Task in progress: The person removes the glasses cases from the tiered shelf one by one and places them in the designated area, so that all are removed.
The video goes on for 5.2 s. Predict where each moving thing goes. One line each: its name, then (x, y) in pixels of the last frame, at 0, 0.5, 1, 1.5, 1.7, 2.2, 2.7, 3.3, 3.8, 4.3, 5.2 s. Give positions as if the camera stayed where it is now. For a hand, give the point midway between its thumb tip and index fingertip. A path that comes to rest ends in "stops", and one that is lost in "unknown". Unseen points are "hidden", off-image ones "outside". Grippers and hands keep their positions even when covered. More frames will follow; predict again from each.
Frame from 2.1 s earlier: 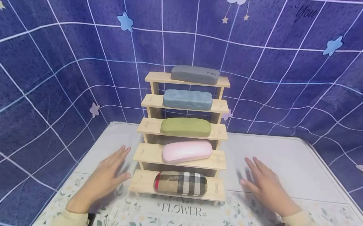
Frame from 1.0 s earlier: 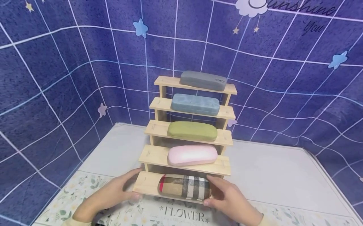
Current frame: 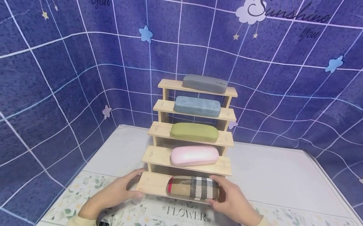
plaid glasses case: (193, 188) (207, 189) (211, 190) (217, 191) (221, 191) (234, 193) (254, 193) (258, 201) (258, 201) (259, 204) (267, 208)
right hand: (205, 189) (218, 192) (221, 191) (225, 191) (228, 191) (241, 194) (258, 196) (263, 201) (263, 202) (266, 207) (275, 212)

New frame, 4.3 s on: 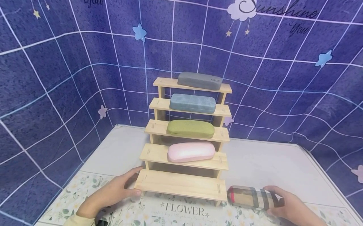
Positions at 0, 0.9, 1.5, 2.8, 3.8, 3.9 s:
plaid glasses case: (255, 198) (263, 201) (266, 208) stops
right hand: (262, 201) (271, 205) (275, 213) (225, 159) (210, 158) (210, 157)

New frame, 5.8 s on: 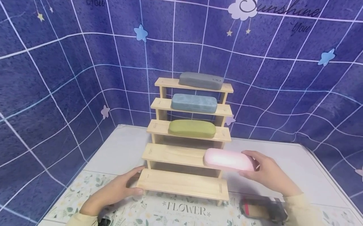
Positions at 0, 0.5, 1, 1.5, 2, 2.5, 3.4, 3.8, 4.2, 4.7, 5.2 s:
pink glasses case: (229, 161) (247, 167) (260, 178) (261, 186) (263, 187) (262, 188) stops
right hand: (236, 162) (254, 172) (268, 180) (269, 187) (270, 186) (263, 184) (266, 178) (266, 185) (267, 185) (242, 152) (209, 125)

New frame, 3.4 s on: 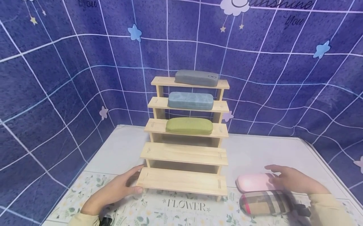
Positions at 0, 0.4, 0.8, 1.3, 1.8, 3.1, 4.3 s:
olive green glasses case: (189, 126) (189, 126) (189, 126) (189, 126) (189, 126) (202, 127) (214, 128)
right hand: (264, 173) (264, 180) (265, 179) (239, 148) (206, 122) (207, 127) (221, 129)

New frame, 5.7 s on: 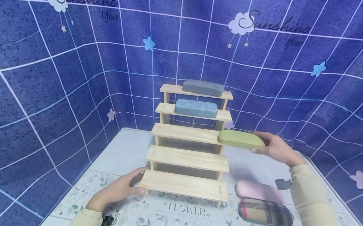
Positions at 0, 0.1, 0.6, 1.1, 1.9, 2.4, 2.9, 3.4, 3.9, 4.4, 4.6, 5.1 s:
olive green glasses case: (242, 139) (244, 140) (258, 155) (262, 170) (258, 174) (256, 175) (253, 175) stops
right hand: (248, 141) (250, 142) (264, 157) (267, 172) (264, 174) (264, 176) (262, 159) (233, 119) (214, 109) (204, 105) (203, 107) (205, 109)

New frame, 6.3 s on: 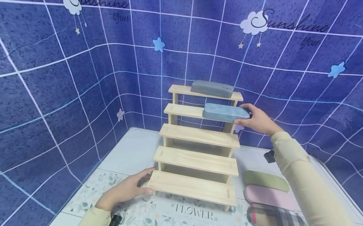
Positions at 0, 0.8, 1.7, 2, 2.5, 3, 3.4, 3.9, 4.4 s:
blue glasses case: (226, 113) (238, 114) (258, 120) (263, 123) (264, 140) (259, 160) (259, 165) stops
right hand: (233, 114) (245, 115) (265, 123) (269, 126) (272, 141) (267, 159) (266, 165) (267, 159) (253, 121)

